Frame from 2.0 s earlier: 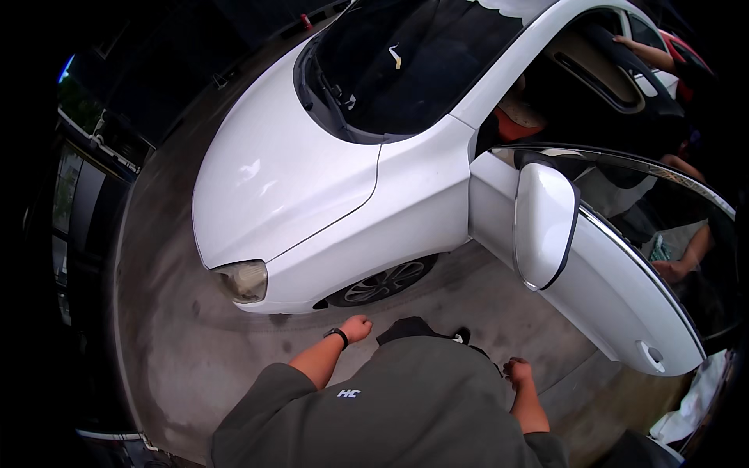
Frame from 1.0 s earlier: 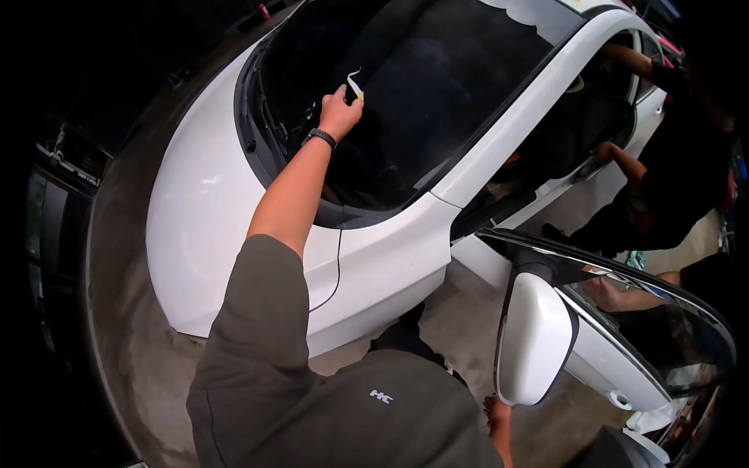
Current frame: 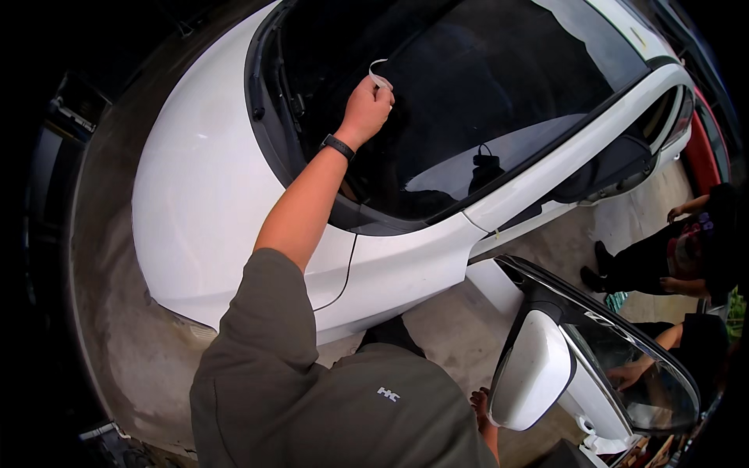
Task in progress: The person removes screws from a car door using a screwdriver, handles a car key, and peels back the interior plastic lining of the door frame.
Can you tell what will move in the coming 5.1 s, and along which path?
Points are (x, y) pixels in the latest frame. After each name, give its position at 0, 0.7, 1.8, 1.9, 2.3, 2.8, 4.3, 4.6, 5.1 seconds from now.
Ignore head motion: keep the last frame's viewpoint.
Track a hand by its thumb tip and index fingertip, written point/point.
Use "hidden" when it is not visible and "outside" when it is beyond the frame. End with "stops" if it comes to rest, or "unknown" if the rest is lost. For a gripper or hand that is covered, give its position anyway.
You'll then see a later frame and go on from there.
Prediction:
black flip car key: hidden (275, 100) (288, 104) (287, 104) (279, 98) (287, 97) hidden (465, 412) hidden
white paper key tag: (377, 75) (264, 95) (269, 97) (267, 98) (263, 94) (279, 86) (445, 371) (459, 390) (480, 417)
left hand: (386, 87)/(390, 90) (277, 107)/(275, 99) (277, 121)/(304, 94) (279, 124)/(302, 93) (264, 106)/(300, 92) (304, 101)/(299, 95) (435, 378)/(446, 377) (461, 404)/(476, 399) (476, 419)/(482, 414)
right hand: (482, 389)/(478, 391) (480, 390)/(480, 385) (480, 384)/(483, 378) (479, 384)/(482, 377) (478, 384)/(480, 378) (477, 388)/(477, 382) (476, 404)/(479, 394) (464, 422)/(479, 407) (474, 428)/(479, 426)

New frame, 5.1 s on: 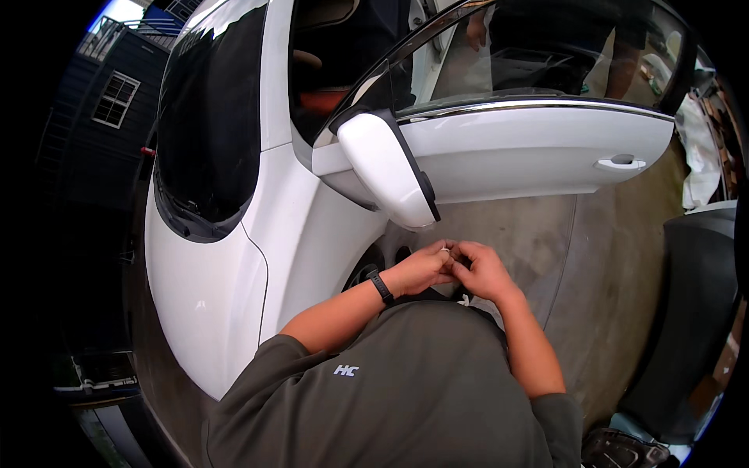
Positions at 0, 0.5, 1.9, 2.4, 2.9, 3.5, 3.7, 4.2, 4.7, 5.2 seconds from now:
white paper key tag: (446, 250) (440, 255) (461, 256) hidden hidden hidden hidden hidden hidden hidden
left hand: (451, 257)/(463, 250) (451, 257)/(454, 277) (453, 258)/(453, 269) (431, 257)/(439, 255) (367, 314)/(365, 317) (393, 276)/(395, 276) (376, 292)/(376, 293) (384, 282)/(388, 281) (319, 227)/(327, 220) (211, 200)/(209, 196)
right hand: (455, 265)/(460, 260) (454, 269)/(459, 263) (454, 263)/(460, 258) (492, 259)/(495, 264) (528, 336)/(527, 339) (526, 305)/(522, 308) (522, 327)/(519, 329) (509, 300)/(508, 301) (491, 279)/(491, 284) (488, 291)/(488, 286)

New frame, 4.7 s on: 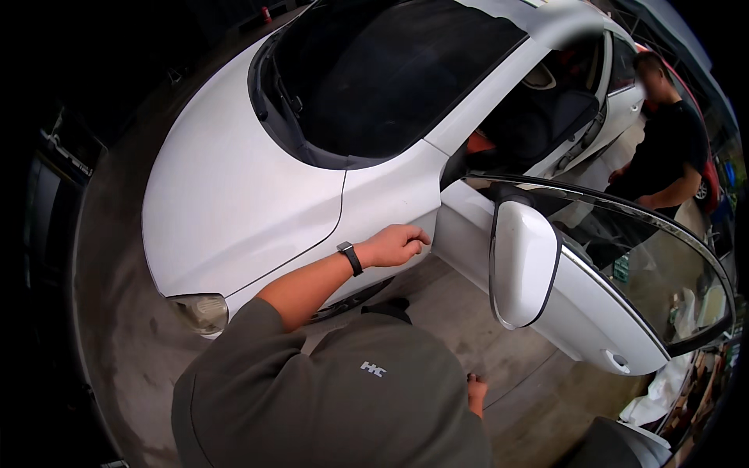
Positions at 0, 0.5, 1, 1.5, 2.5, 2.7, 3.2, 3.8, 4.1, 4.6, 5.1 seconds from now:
black flip car key: hidden (302, 111) (298, 104) (296, 103) (335, 89) (337, 89) (337, 90) (311, 102) (300, 102) (306, 95) (376, 106)
left hand: (418, 247)/(425, 245) (323, 120)/(322, 113) (301, 110)/(295, 89) (301, 108)/(293, 92) (337, 91)/(338, 77) (335, 79)/(346, 78) (337, 83)/(347, 80) (315, 107)/(313, 97) (309, 102)/(304, 99) (310, 93)/(308, 90) (382, 97)/(390, 97)
right hand: (474, 372)/(470, 374) (469, 379)/(469, 375) (468, 386)/(468, 384) (473, 375)/(473, 374) (472, 370)/(472, 372) (471, 371)/(471, 374) (472, 369)/(472, 371) (473, 368)/(473, 370) (473, 372)/(472, 374) (468, 373)/(464, 380) (469, 380)/(483, 378)

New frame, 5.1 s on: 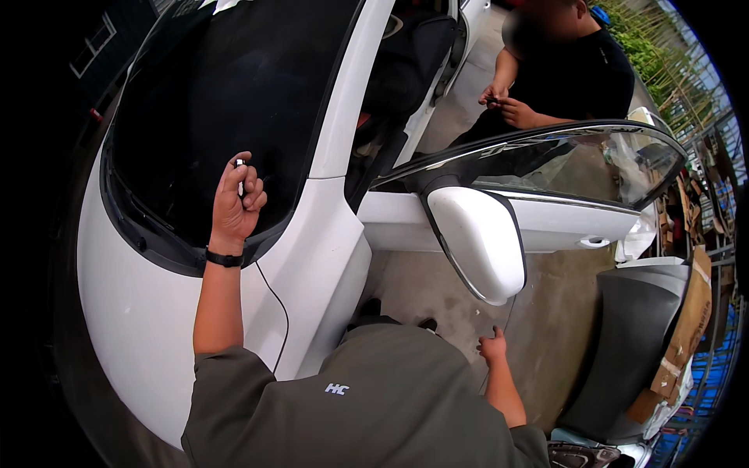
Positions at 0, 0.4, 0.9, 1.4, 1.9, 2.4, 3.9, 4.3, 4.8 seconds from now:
black flip car key: (240, 178) (320, 178) (341, 186) (340, 188) (353, 190) (373, 204) (451, 218) (495, 241) (499, 263)
left hand: (241, 164)/(249, 157) (309, 157)/(342, 161) (331, 164)/(359, 167) (334, 169)/(355, 166) (345, 173)/(362, 159) (348, 178)/(388, 167) (444, 183)/(471, 215) (490, 206)/(511, 244) (497, 234)/(513, 256)
right hand: (482, 339)/(491, 329) (474, 347)/(477, 340) (474, 346)/(476, 341) (474, 345)/(475, 340) (476, 346)/(477, 341) (479, 352)/(478, 347) (489, 349)/(488, 344) (498, 350)/(496, 346) (493, 352)/(490, 348)

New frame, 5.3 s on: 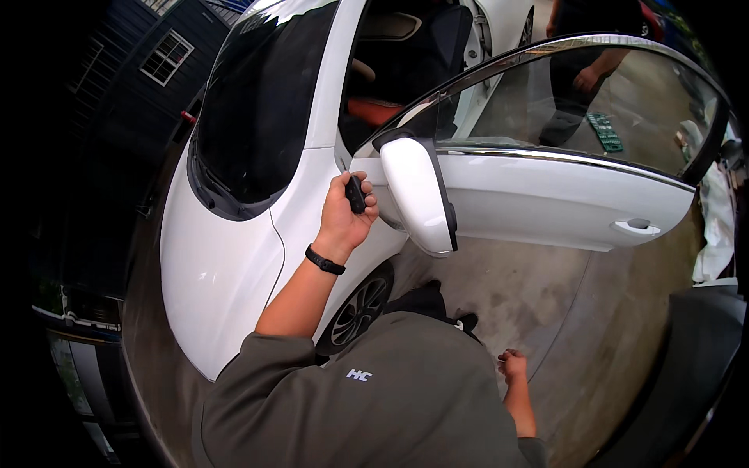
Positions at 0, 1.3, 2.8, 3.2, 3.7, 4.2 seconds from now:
black flip car key: (355, 194) (567, 227) (703, 250) (713, 224) (711, 185) (689, 132)
left hand: (348, 171)/(364, 174) (560, 217)/(578, 221) (694, 234)/(691, 242) (705, 210)/(704, 220) (701, 180)/(704, 188) (679, 131)/(686, 144)
right hand: (506, 353)/(505, 349) (541, 356)/(542, 352) (701, 250)/(704, 240) (713, 228)/(714, 218) (718, 187)/(714, 176) (693, 128)/(690, 132)

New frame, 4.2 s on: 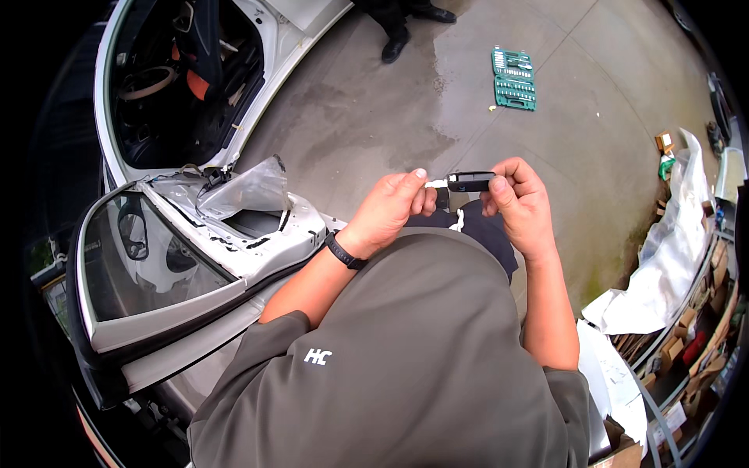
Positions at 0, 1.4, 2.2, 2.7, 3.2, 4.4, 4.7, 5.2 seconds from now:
black flip car key: (470, 181) (286, 41) (215, 75) (192, 89) (189, 87) (174, 90) (163, 94) (151, 95)
left hand: (418, 169)/(413, 210) (271, 64)/(282, 69) (214, 98)/(217, 100) (176, 113)/(183, 111) (115, 117)/(114, 120) (121, 105)/(119, 108) (121, 107)/(114, 117) (124, 108)/(116, 117)
right hand: (491, 179)/(490, 178) (295, 27)/(293, 29) (208, 68)/(209, 72) (189, 84)/(193, 92) (184, 90)/(190, 85) (175, 87)/(179, 83) (161, 90)/(171, 88) (154, 89)/(156, 88)

